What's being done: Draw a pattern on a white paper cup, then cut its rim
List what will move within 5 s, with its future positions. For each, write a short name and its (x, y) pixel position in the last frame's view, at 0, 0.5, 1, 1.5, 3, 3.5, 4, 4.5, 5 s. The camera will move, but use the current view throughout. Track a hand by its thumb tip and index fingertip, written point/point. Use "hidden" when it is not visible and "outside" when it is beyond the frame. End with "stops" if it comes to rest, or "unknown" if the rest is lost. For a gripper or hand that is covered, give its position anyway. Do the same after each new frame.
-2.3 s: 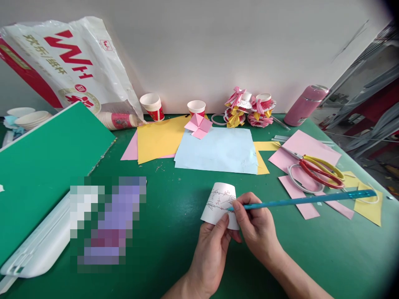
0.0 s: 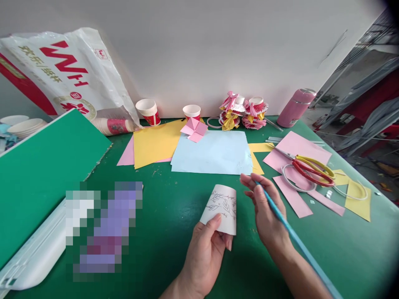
blue pen: (294, 238) (293, 203) (286, 203) (285, 203) (290, 197) (289, 196) (282, 197) (290, 195) (295, 203)
left hand: (220, 213)/(229, 212) (227, 217)/(234, 217) (222, 214)/(232, 210) (220, 212)/(226, 202) (222, 213)/(228, 208) (222, 213)/(229, 206) (221, 213)/(227, 204) (220, 213)/(229, 213) (220, 213)/(230, 212)
right hand: (257, 187)/(252, 178) (231, 205)/(232, 210) (225, 207)/(229, 213) (223, 206)/(227, 214) (228, 204)/(233, 213) (228, 205)/(234, 214) (224, 205)/(229, 213) (243, 195)/(242, 198) (234, 205)/(236, 213)

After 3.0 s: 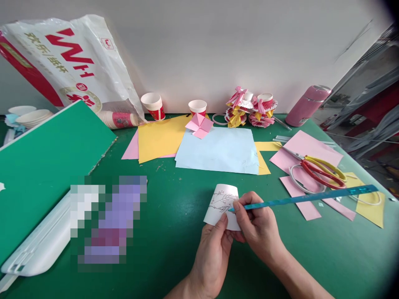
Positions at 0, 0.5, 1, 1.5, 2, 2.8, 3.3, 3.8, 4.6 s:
blue pen: (302, 199) (301, 197) (293, 198) (303, 197) (308, 206) (300, 210) (311, 204) (305, 202) (307, 204)
right hand: (234, 203)/(239, 212) (234, 203)/(240, 213) (230, 204)/(235, 212) (251, 194)/(249, 197) (241, 204)/(243, 212) (232, 208)/(235, 214) (239, 206)/(246, 217) (236, 206)/(242, 216) (236, 207)/(243, 217)

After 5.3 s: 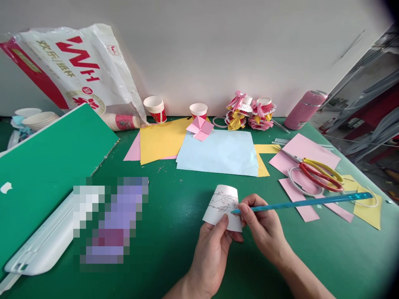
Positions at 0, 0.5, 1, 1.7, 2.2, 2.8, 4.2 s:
white paper cup: (223, 208) (223, 208) (223, 208) (223, 208) (233, 213) (223, 207) (220, 205)
blue pen: (302, 203) (305, 208) (300, 202) (302, 201) (294, 241) (324, 235) (300, 207)
left hand: (228, 214)/(236, 212) (228, 213)/(235, 211) (228, 213)/(234, 208) (227, 213)/(233, 208) (225, 213)/(230, 203) (230, 214)/(234, 211) (227, 212)/(234, 211)
right hand: (242, 206)/(243, 215) (238, 208)/(242, 217) (236, 206)/(240, 216) (236, 205)/(241, 215) (259, 190)/(255, 183) (264, 194)/(248, 187) (234, 208)/(237, 217)

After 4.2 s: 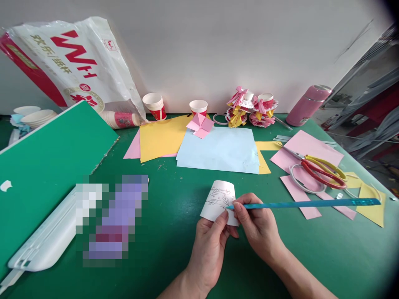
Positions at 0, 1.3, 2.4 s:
blue pen: (302, 204) (297, 199) (296, 192)
right hand: (235, 205)/(237, 214) (231, 205)/(236, 213) (255, 188)/(252, 195)

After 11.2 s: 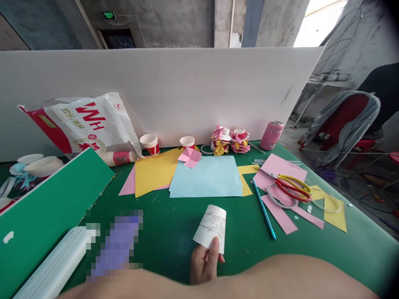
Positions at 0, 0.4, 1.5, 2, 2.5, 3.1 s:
white paper cup: hidden (209, 228) (209, 230) (207, 228) (213, 222) (226, 218)
red and yellow scissors: (284, 183) (284, 183) (301, 175) (288, 192) (234, 203) (244, 201)

